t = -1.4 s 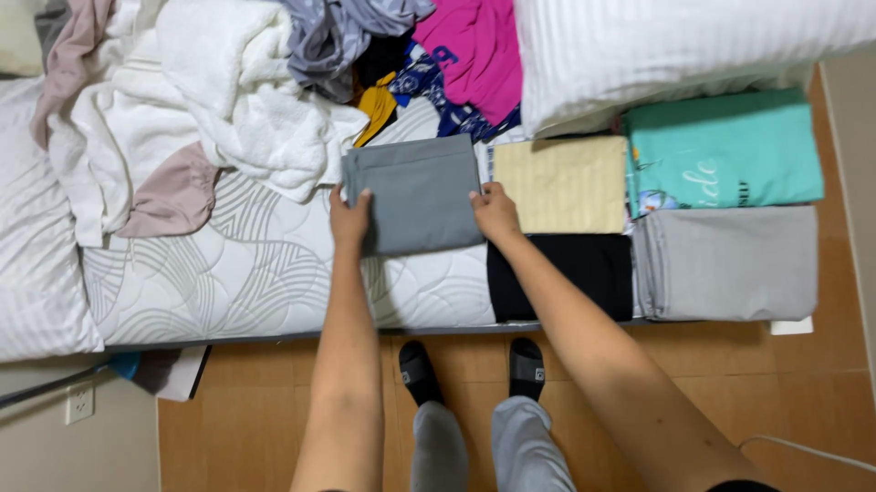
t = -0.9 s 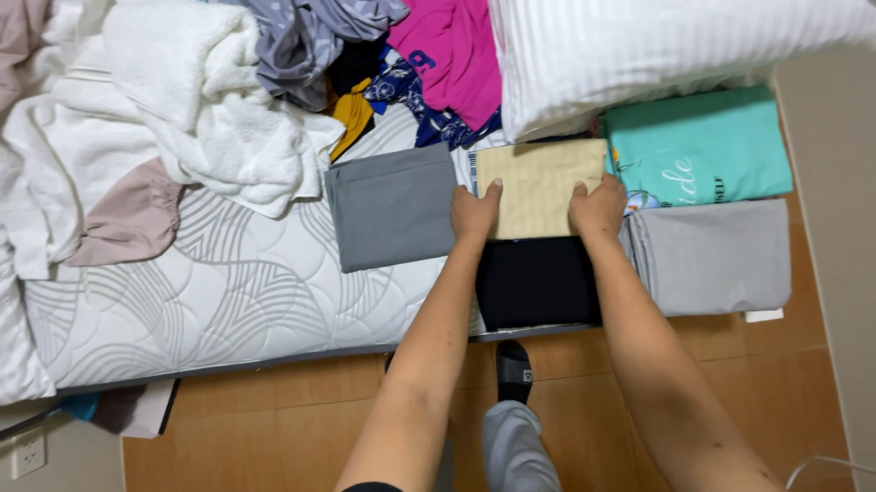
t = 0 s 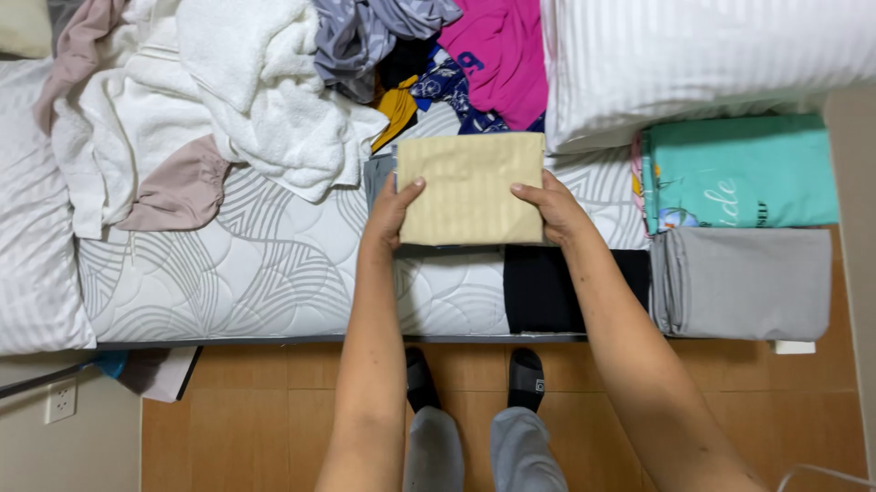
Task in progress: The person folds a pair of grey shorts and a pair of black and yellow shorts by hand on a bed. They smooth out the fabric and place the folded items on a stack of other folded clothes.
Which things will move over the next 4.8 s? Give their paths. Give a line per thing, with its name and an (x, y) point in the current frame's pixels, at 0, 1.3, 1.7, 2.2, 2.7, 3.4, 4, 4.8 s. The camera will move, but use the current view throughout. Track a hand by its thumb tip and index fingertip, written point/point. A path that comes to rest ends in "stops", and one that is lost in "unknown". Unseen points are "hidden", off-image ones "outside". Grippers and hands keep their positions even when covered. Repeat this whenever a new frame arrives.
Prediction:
folded grey shorts: (382, 180) (447, 199) (532, 219) (584, 188) (568, 194) stops
folded clothes stack with pale yellow top: (469, 189) (440, 202) (532, 197) (586, 192) (566, 196) stops
black and yellow garment: (398, 86) (398, 86) (398, 86) (398, 86) (398, 86) (398, 86) (398, 86) (382, 109)
left hand: (425, 181)/(420, 166) (408, 196)/(399, 205) (482, 190)/(486, 191) (531, 187)/(518, 187) (561, 208)/(562, 182) (512, 228)/(489, 197) (411, 194)/(395, 150) (358, 197)/(376, 165)
right hand: (514, 187)/(513, 170) (488, 195)/(501, 193) (580, 191)/(580, 176) (632, 191)/(652, 176) (566, 198)/(570, 170) (549, 200)/(564, 163) (426, 195)/(437, 149) (395, 189)/(401, 174)

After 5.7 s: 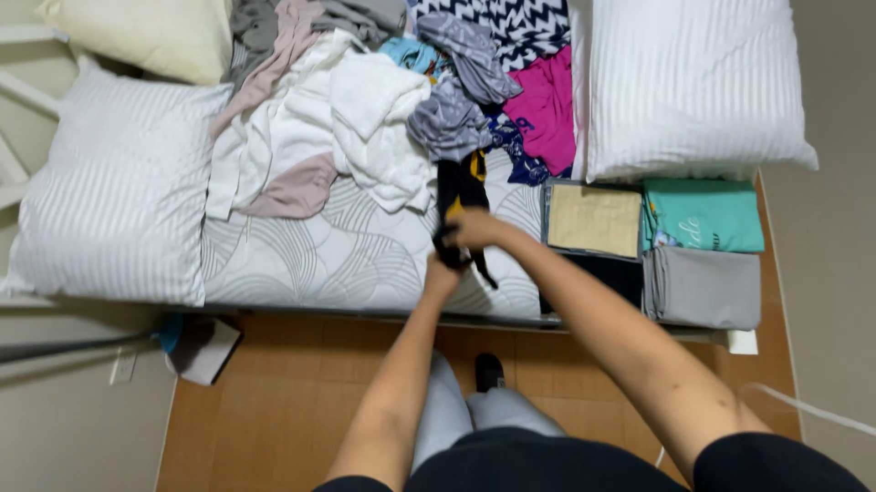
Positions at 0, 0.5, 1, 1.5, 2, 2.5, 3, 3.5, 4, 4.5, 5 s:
black and yellow garment: (463, 212) (499, 180) (439, 193) (397, 212) (389, 289) (427, 284) (419, 271) (420, 268) (405, 220) (426, 251) (459, 209)
left hand: (472, 260)/(461, 246) (518, 212)/(463, 165) (360, 149)/(371, 134) (399, 210)/(391, 183) (413, 236)/(422, 203) (425, 248)/(420, 222) (409, 213)/(415, 183) (380, 197)/(380, 166) (380, 169)/(387, 150) (401, 179)/(406, 163) (380, 177)/(384, 164)
right hand: (445, 244)/(449, 233) (514, 58)/(477, 83) (569, 61)/(531, 53) (452, 134)/(442, 124) (413, 226)/(396, 190) (460, 247)/(451, 185) (438, 247)/(439, 206) (419, 221)/(408, 190) (435, 179)/(422, 125) (425, 201)/(427, 166) (443, 111)/(441, 108)

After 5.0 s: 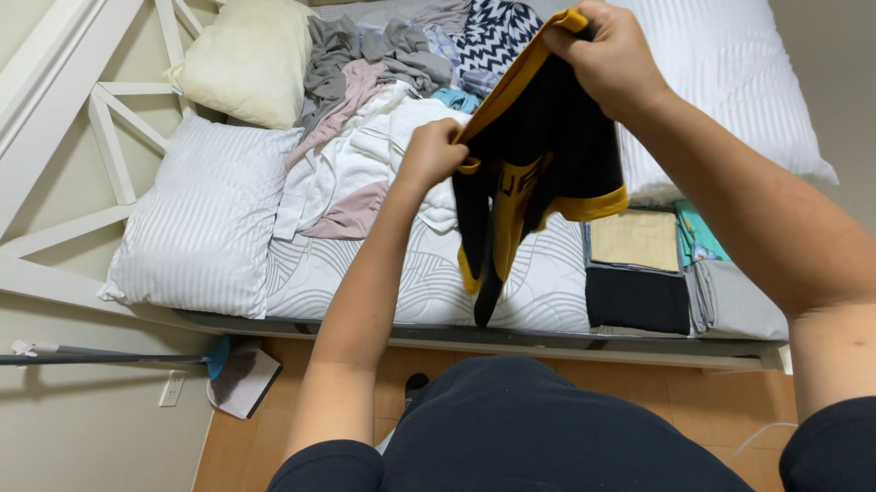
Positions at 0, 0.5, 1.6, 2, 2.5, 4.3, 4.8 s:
black and yellow garment: (534, 157) (514, 159) (485, 158) (515, 158) (534, 170) (571, 130) (563, 132)
left hand: (460, 142)/(463, 132) (440, 125)/(454, 70) (502, 44)/outside (518, 70)/(502, 47) (495, 86)/(498, 65) (490, 114)/(496, 117) (447, 112)/(463, 91)
right hand: (545, 35)/(542, 37) (610, 33)/(599, 41) (569, 14)/(521, 45) (539, 37)/(543, 35) (529, 67)/(523, 60) unknown

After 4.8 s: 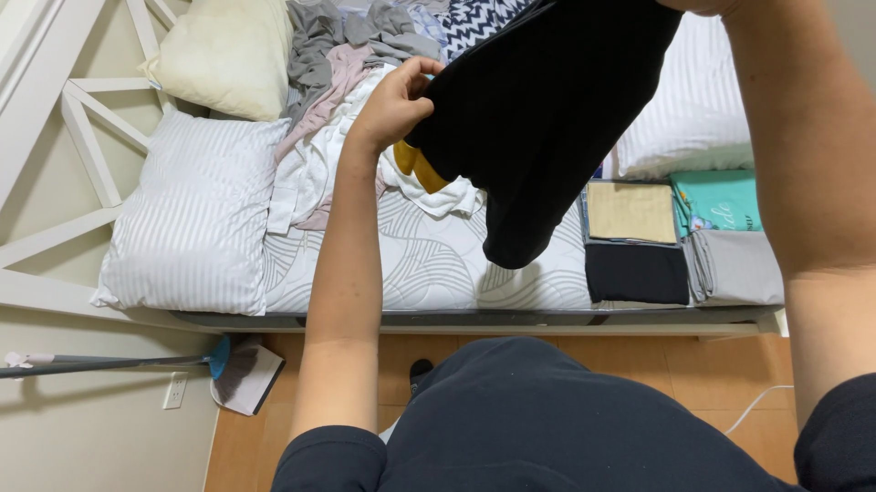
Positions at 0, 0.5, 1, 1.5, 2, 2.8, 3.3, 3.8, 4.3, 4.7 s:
black and yellow garment: (547, 116) (534, 129) (547, 154) (569, 137) (532, 142) (535, 153) (507, 139) (517, 145) (512, 149) (492, 163)
left hand: (430, 104)/(445, 82) (425, 51)/(430, 32) (502, 94)/(514, 82) (475, 146)/(485, 132) (464, 79)/(467, 65) (505, 138)/(513, 123) (460, 86)/(490, 86) (432, 95)/(473, 105) (447, 55)/(480, 73) (446, 98)/(422, 58)

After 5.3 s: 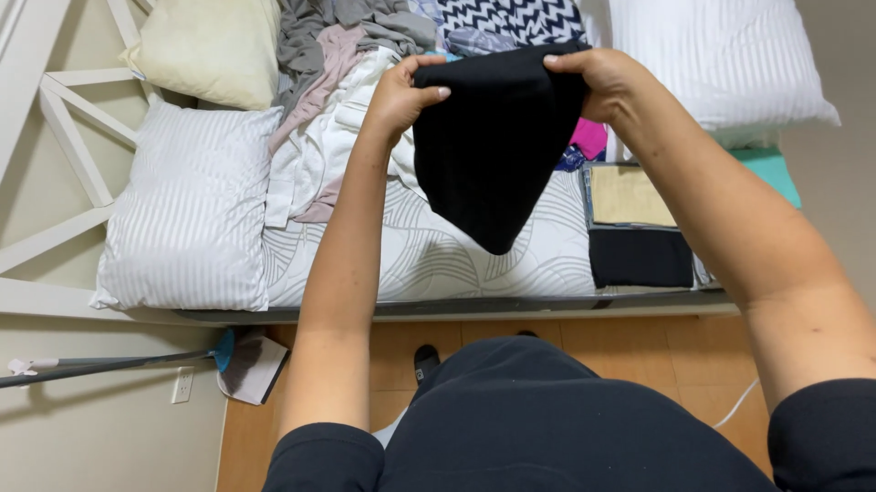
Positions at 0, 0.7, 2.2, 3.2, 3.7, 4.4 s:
black and yellow garment: (493, 139) (498, 136) (475, 242) (472, 246) (465, 235) (467, 238)
left hand: (448, 95)/(447, 57) (456, 133)/(458, 109) (450, 246)/(443, 248) (446, 272)/(448, 263) (424, 239)/(424, 245) (461, 241)/(446, 231)
right hand: (546, 60)/(539, 66) (584, 116)/(577, 109) (511, 240)/(515, 243) (516, 255)/(513, 248) (500, 226)/(505, 214) (488, 234)/(490, 220)

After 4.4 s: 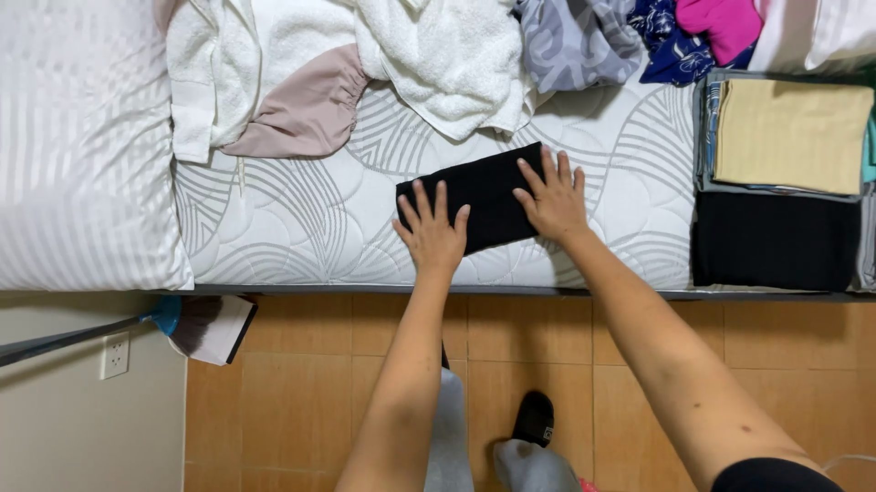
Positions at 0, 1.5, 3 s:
black and yellow garment: (476, 201) (752, 228) outside
left hand: (466, 208)/(439, 183) (695, 199)/(666, 208) (811, 240)/(806, 180)
right hand: (517, 192)/(522, 160) (808, 238)/(806, 230) (816, 247)/(855, 188)

